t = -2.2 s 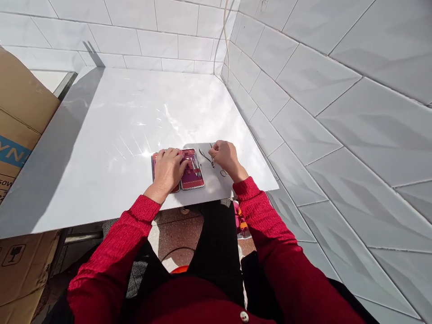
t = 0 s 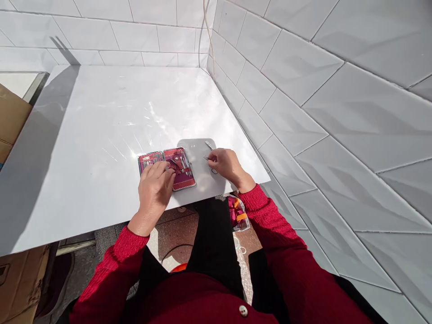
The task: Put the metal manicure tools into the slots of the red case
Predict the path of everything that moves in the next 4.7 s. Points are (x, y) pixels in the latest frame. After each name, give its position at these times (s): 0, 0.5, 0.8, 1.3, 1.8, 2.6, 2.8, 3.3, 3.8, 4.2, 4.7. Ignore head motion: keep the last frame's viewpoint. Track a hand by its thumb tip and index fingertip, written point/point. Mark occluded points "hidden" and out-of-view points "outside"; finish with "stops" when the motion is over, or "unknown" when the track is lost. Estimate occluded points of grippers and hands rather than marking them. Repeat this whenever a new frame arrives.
small metal nail clipper: (210, 159) (177, 181) (171, 181) (177, 172) (176, 148) (164, 149) (164, 149) (163, 148) (169, 152) stops
left hand: (172, 173)/(176, 173) (177, 181)/(180, 184) (175, 178)/(178, 186) (177, 172)/(181, 176) (170, 161)/(175, 166) (171, 164)/(176, 169) (171, 164)/(177, 169) (171, 164)/(177, 169) (170, 163)/(175, 165) (166, 172)/(171, 171) (154, 182)/(157, 178)
right hand: (211, 162)/(208, 164) (181, 183)/(184, 184) (177, 184)/(181, 184) (181, 176)/(182, 178) (184, 150)/(184, 153) (177, 152)/(180, 155) (175, 151)/(178, 155) (176, 151)/(174, 156) (212, 143)/(211, 146) (214, 151)/(214, 152) (212, 155)/(214, 156)

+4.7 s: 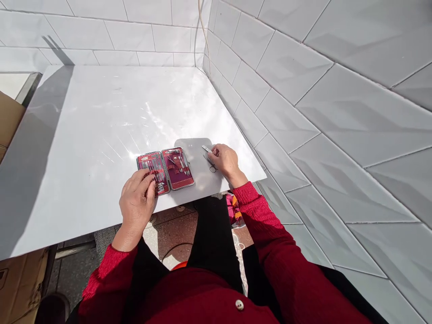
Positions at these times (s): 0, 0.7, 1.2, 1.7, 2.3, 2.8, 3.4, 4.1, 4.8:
red manicure case: (165, 172) (165, 172) (165, 172) (166, 170) (167, 173) (158, 177) (154, 176) (156, 179) (157, 180)
left hand: (154, 182)/(156, 178) (143, 184)/(142, 182) (142, 181)/(142, 188) (144, 183)/(142, 183) (136, 189)/(141, 183) (137, 192)/(144, 188) (139, 186)/(145, 183) (141, 189)/(142, 183) (140, 196)/(144, 190)
right hand: (211, 154)/(212, 155) (214, 161)/(214, 154) (192, 176)/(194, 175) (192, 179)/(193, 178) (194, 177)/(196, 176) (202, 171)/(202, 175) (216, 167)/(216, 169) (216, 157)/(216, 162) (219, 158)/(218, 160)

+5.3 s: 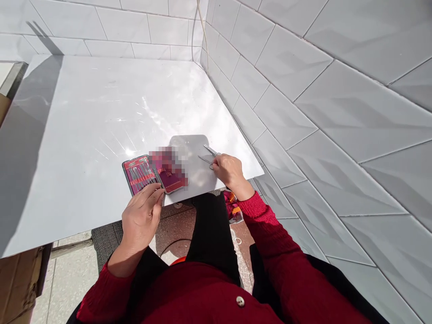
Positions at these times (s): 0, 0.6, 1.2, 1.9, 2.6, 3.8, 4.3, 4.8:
small metal scissors: (207, 162) (195, 173) (174, 183) (167, 183) (170, 179) (170, 183) stops
large metal nail clipper: (211, 151) (211, 151) (211, 151) (211, 151) (211, 151) (210, 149) (172, 161) (152, 156)
left hand: (161, 197)/(165, 193) (156, 200)/(163, 195) (153, 200)/(159, 196) (168, 200)/(176, 193) (171, 197)/(177, 189) (155, 196)/(161, 192) (151, 197)/(157, 193) (152, 189)/(157, 186)
right hand: (217, 164)/(215, 167) (204, 177)/(205, 180) (187, 190)/(190, 191) (180, 189)/(185, 190) (180, 178)/(180, 181) (210, 157)/(211, 157) (178, 165)/(179, 165) (160, 162)/(160, 161)

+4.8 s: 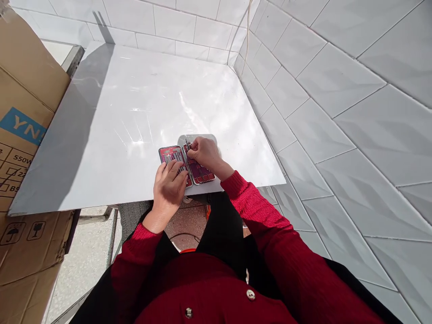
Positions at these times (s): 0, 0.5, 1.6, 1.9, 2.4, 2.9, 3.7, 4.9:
large metal nail clipper: (188, 145) (187, 150) (197, 170) (196, 167) (194, 167) (194, 165) (192, 161) (192, 161)
left hand: (185, 175)/(189, 174) (190, 180)/(191, 176) (188, 178)/(192, 175) (189, 178)/(192, 176) (188, 178)/(191, 176) (190, 178)/(194, 173) (179, 190)/(178, 181) (182, 207)/(179, 202)
right hand: (192, 153)/(192, 152) (189, 153)/(192, 157) (200, 177)/(205, 181) (198, 175)/(200, 176) (197, 174)/(200, 178) (196, 171)/(198, 173) (212, 172)/(208, 166) (228, 218)/(224, 213)

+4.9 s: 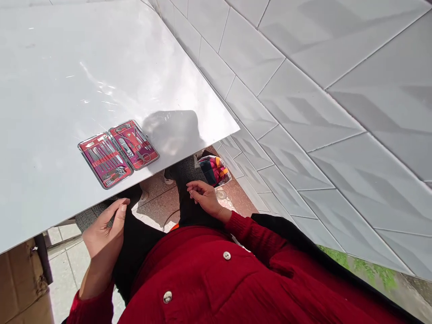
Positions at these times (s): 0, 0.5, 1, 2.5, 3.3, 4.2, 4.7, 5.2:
red manicure case: (119, 153) (119, 153) (119, 153) (135, 181) (130, 186) (134, 185) (130, 182) (132, 179)
left hand: (125, 205)/(127, 200) (108, 202)/(121, 199) (98, 195)/(100, 192) (145, 201)/(144, 191) (137, 204)/(138, 199) (140, 205)/(141, 193) (136, 197)/(139, 194) (138, 194)/(144, 189)
right hand: (190, 191)/(186, 187) (166, 187)/(162, 187) (153, 151)/(157, 155) (170, 181)/(174, 184) (160, 181)/(163, 176) (145, 185)/(141, 181) (163, 190)/(165, 192) (157, 182)/(167, 193)

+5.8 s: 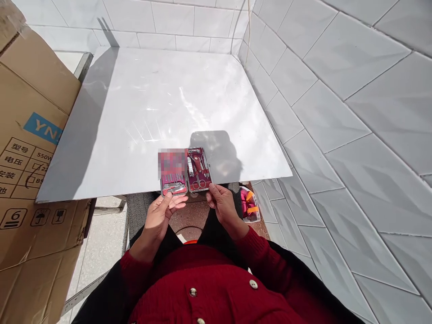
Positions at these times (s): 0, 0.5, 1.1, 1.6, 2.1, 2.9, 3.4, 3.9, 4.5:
red manicure case: (186, 172) (190, 166) (190, 163) stops
left hand: (174, 192)/(179, 193) (177, 185)/(185, 192) (178, 177)/(192, 191) (175, 185)/(182, 192) (165, 163)/(167, 158) (169, 167)/(171, 161) (169, 167)/(172, 161) (169, 167)/(171, 161) (170, 169)/(173, 165)
right hand: (209, 183)/(207, 192) (205, 184)/(201, 191) (207, 182)/(203, 184) (217, 174)/(214, 176) (190, 177)/(185, 172) (185, 176)/(185, 177) (188, 174)/(187, 175) (184, 178)/(185, 177) (191, 177)/(191, 180)

